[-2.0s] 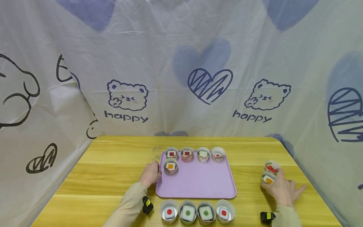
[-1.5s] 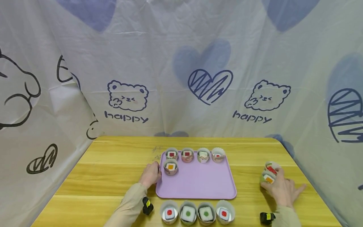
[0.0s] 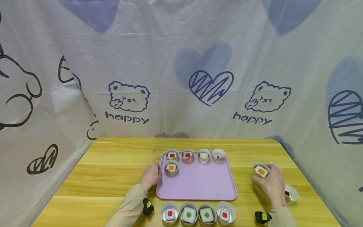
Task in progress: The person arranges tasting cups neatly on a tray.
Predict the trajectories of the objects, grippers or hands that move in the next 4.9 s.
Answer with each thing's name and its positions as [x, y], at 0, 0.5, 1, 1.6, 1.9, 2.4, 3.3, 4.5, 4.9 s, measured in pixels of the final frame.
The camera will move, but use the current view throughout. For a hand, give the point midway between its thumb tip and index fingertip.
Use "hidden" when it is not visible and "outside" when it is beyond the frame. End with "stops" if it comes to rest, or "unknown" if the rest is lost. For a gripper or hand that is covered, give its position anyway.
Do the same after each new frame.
tasting cup with orange-centered sushi: [261, 171] [252, 167] [236, 164] [223, 162] [218, 161] [208, 161] [196, 160] [190, 163] [190, 164]
right hand: [255, 168] [247, 164] [231, 162] [218, 159] [214, 159] [204, 160] [192, 159] [188, 162] [188, 162]

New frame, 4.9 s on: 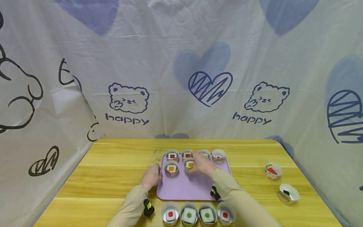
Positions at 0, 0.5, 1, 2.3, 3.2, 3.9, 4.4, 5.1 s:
right hand: [188, 163] [187, 165] [187, 165] [187, 167] [187, 166] [204, 158] [240, 148] [256, 155]

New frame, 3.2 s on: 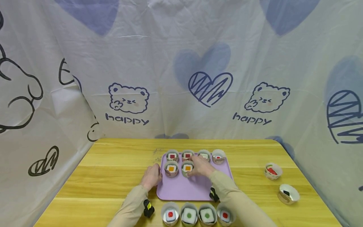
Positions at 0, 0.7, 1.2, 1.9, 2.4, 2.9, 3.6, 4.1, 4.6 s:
right hand: [187, 166] [204, 158] [240, 148] [256, 156] [257, 157] [260, 162] [261, 167] [260, 167] [263, 164]

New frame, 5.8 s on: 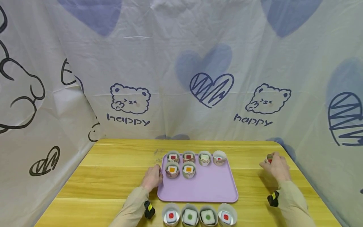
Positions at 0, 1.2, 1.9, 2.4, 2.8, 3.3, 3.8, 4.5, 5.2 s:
tasting cup with red roe sushi: [272, 161] [258, 160] [243, 160] [235, 162] [230, 162] [222, 163] [216, 165] [211, 166] [209, 167]
right hand: [261, 157] [249, 156] [235, 156] [227, 158] [221, 159] [214, 162] [210, 162] [206, 164] [204, 165]

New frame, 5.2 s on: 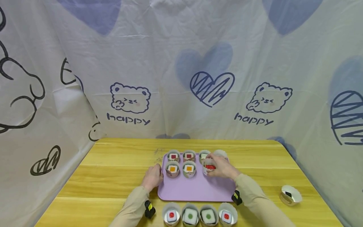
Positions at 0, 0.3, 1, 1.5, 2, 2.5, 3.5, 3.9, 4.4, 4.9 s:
right hand: [205, 164] [204, 165] [203, 166] [202, 166] [205, 166] [214, 164] [277, 169] [287, 178] [283, 181] [282, 187]

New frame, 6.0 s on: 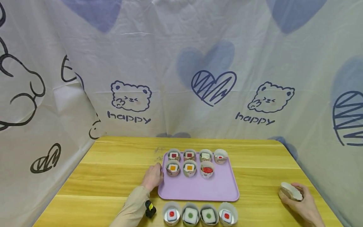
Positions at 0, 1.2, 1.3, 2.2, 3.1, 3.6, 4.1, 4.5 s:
tasting cup with black seaweed sushi: [291, 192] [278, 184] [276, 183] [259, 176] [241, 171] [233, 170] [228, 169] [227, 169]
right hand: [280, 185] [268, 178] [266, 177] [250, 171] [233, 168] [226, 166] [222, 165] [220, 166]

